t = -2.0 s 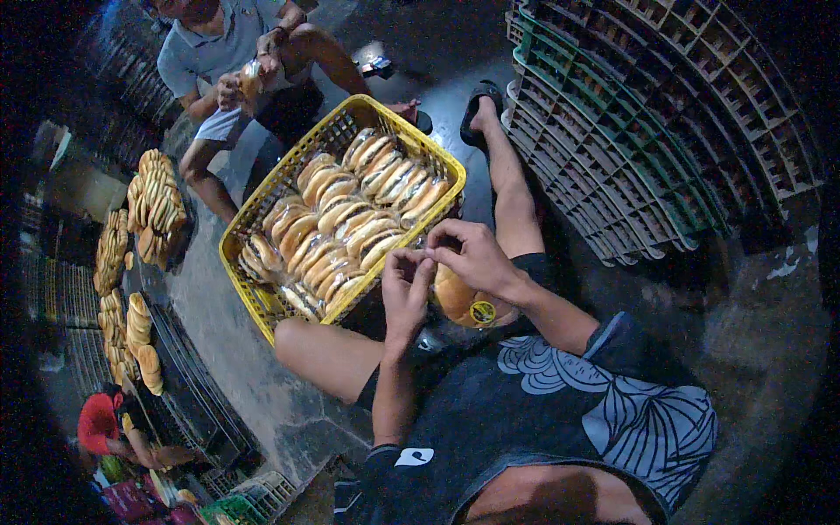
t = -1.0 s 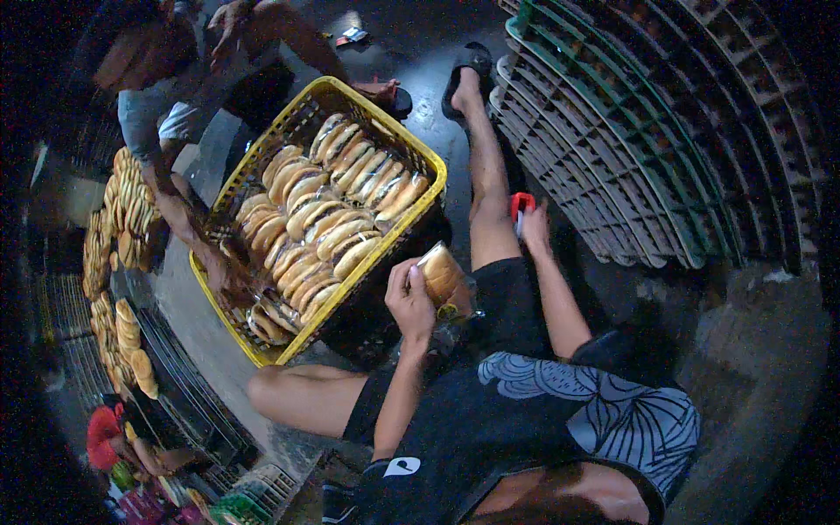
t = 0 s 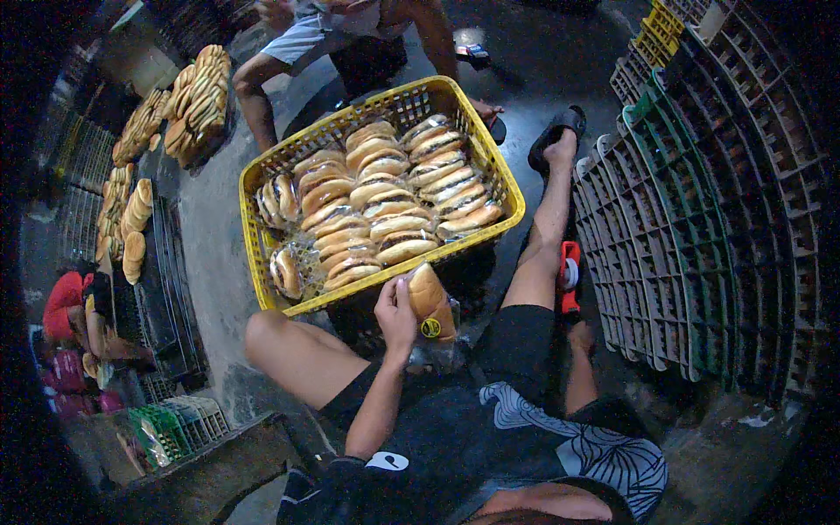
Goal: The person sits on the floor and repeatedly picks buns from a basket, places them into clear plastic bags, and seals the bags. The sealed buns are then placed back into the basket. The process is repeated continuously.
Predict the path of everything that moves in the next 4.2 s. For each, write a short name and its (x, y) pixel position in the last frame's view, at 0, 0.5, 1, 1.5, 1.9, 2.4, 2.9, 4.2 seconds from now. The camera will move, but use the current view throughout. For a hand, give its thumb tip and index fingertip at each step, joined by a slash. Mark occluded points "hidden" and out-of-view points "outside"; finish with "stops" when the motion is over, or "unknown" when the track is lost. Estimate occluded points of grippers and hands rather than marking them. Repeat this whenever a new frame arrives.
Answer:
filled bun in clear bag: (430, 304) (471, 292) (440, 232) (394, 188) hidden hidden hidden hidden
filled bun in clear bag: hidden hidden hidden hidden (425, 235) (388, 217) (386, 271) (440, 341)
left hand: (408, 278)/(414, 275) (467, 289)/(462, 278) (414, 208)/(421, 209) (436, 201)/(430, 183) (411, 231)/(411, 223) (366, 292)/(368, 292) (361, 324)/(336, 294) (453, 361)/(449, 324)
right hand: (567, 332)/(573, 330) (472, 276)/(471, 261) (444, 255)/(450, 235) (496, 298)/(492, 291) (488, 292)/(478, 286) (430, 213)/(401, 213) (418, 300)/(419, 276) (475, 360)/(460, 327)

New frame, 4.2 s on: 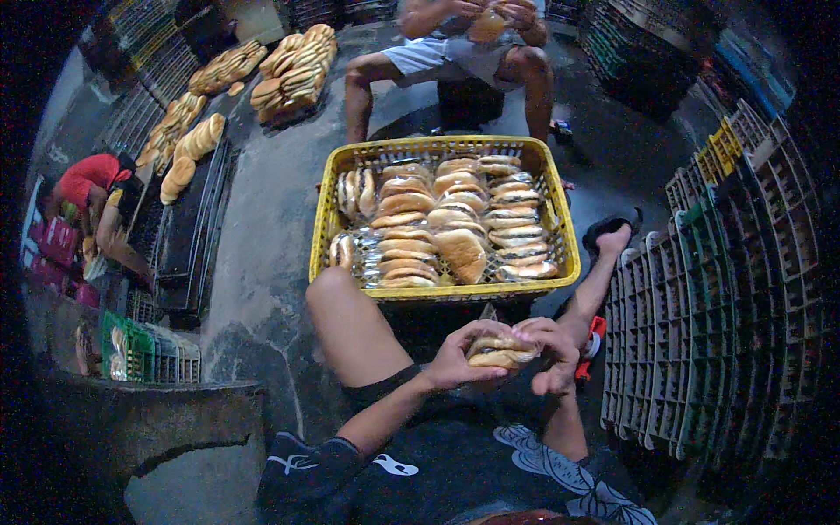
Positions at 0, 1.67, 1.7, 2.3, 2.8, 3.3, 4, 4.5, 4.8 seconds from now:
filled bun in clear bag: (500, 352) (477, 283) (474, 280) (467, 294) (479, 302) (415, 268) (459, 237) stops
filled bun in clear bag: (461, 253) (461, 253) (461, 253) (461, 253) (461, 253) (461, 253) (555, 205) (483, 268) (490, 333)
left hand: (503, 374)/(507, 341) (465, 240)/(475, 244) (461, 241)/(471, 244) (449, 253)/(459, 253) (468, 297)/(472, 283) (378, 241)/(391, 235) (486, 263)/(479, 257) (489, 287)/(466, 251) (491, 350)/(484, 303)
right hand: (534, 369)/(525, 341) (601, 327)/(610, 335) (597, 333)/(605, 340) (580, 381)/(584, 381) (477, 277)/(478, 266) (432, 283)/(439, 257) (550, 217)/(573, 200) (531, 281)/(528, 267) (522, 300)/(521, 300)

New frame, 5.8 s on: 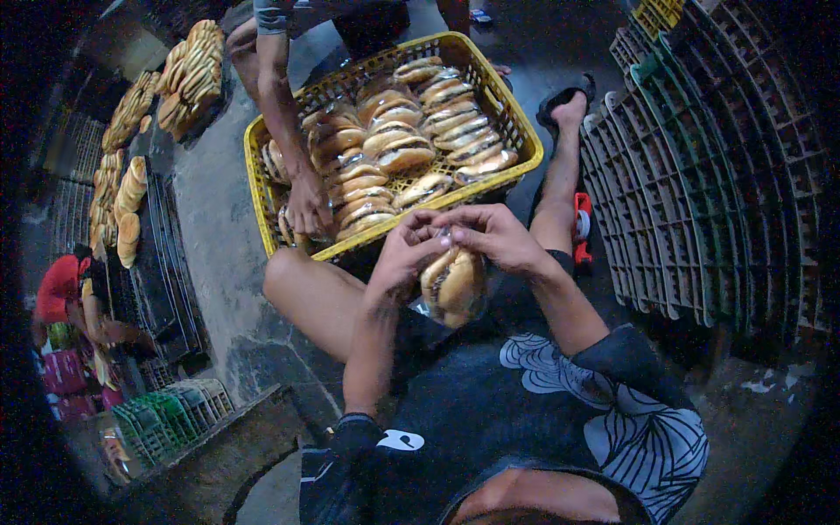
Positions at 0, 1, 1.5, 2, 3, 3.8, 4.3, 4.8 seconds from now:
filled bun in clear bag: (453, 282) (475, 276) (476, 201) (425, 201) (405, 129) (395, 143) stops
filled bun in clear bag: hidden hidden hidden hidden hidden (487, 165) (499, 250) (468, 269)
left hand: (442, 229)/(448, 228) (475, 229)/(476, 231) (446, 169)/(451, 172) (384, 181)/(395, 182) (402, 120)/(397, 117) (464, 194)/(462, 162) (466, 265)/(444, 208) (466, 241)/(452, 209)
right hand: (453, 229)/(442, 217) (488, 252)/(497, 243) (576, 227)/(581, 238) (574, 241)/(578, 249) (454, 192)/(451, 190) (524, 172)/(502, 164) (527, 217)/(522, 222) (477, 216)/(470, 211)

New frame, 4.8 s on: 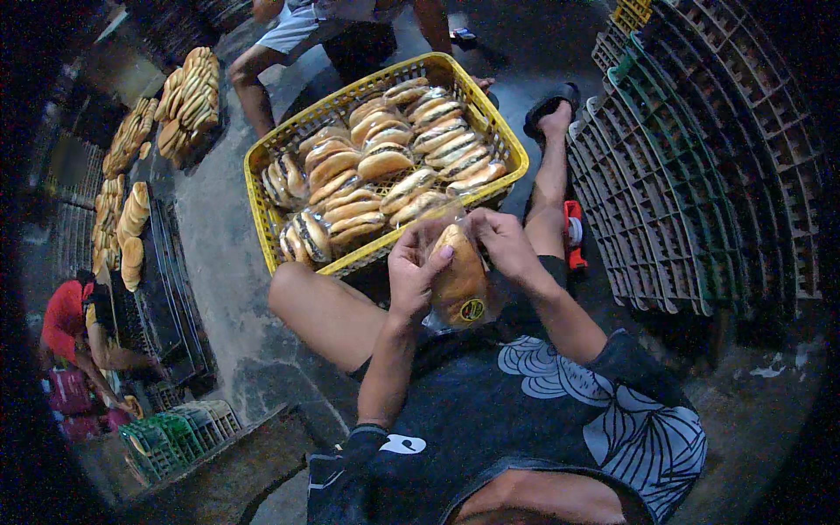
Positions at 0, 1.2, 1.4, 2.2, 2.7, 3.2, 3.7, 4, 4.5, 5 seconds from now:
filled bun in clear bag: (458, 276) (463, 288) (482, 277) (476, 250) (475, 237) (404, 154) (386, 143) stops
filled bun in clear bag: hidden hidden hidden hidden hidden hidden hidden (476, 186) (506, 271) (462, 268)
left hand: (452, 248)/(439, 220) (459, 244)/(461, 245) (477, 244)/(480, 239) (447, 222)/(449, 224) (468, 236)/(461, 221) (384, 147)/(379, 134) (382, 163)/(379, 151) (443, 198)/(439, 171) (491, 293)/(471, 233) (462, 269)/(447, 221)
right hand: (462, 225)/(457, 221) (466, 269)/(473, 252) (486, 250)/(493, 241) (570, 266)/(575, 271) (462, 218)/(465, 207) (460, 205)/(461, 191) (533, 249)/(527, 248) (515, 195)/(489, 195) (545, 219)/(542, 227) (479, 223)/(466, 229)

